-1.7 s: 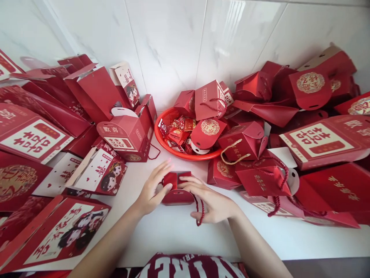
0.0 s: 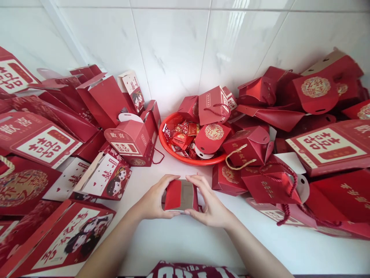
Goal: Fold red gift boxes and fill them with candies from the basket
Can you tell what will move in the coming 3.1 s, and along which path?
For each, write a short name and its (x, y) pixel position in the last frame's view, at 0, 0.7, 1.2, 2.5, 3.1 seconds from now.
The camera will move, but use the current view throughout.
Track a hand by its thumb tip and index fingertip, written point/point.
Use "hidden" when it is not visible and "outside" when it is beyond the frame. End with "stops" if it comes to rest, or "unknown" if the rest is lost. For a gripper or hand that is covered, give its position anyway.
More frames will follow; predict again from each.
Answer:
small red gift box with rope handle: (180, 195) (177, 189) (181, 192) (181, 192) (174, 183)
left hand: (178, 213)/(179, 177) (176, 208)/(175, 172) (180, 214)/(174, 176) (183, 214)/(175, 171) (175, 195)/(163, 163)
right hand: (186, 214)/(187, 178) (183, 208)/(190, 171) (184, 213)/(190, 170) (182, 211)/(193, 168) (201, 169)/(192, 162)

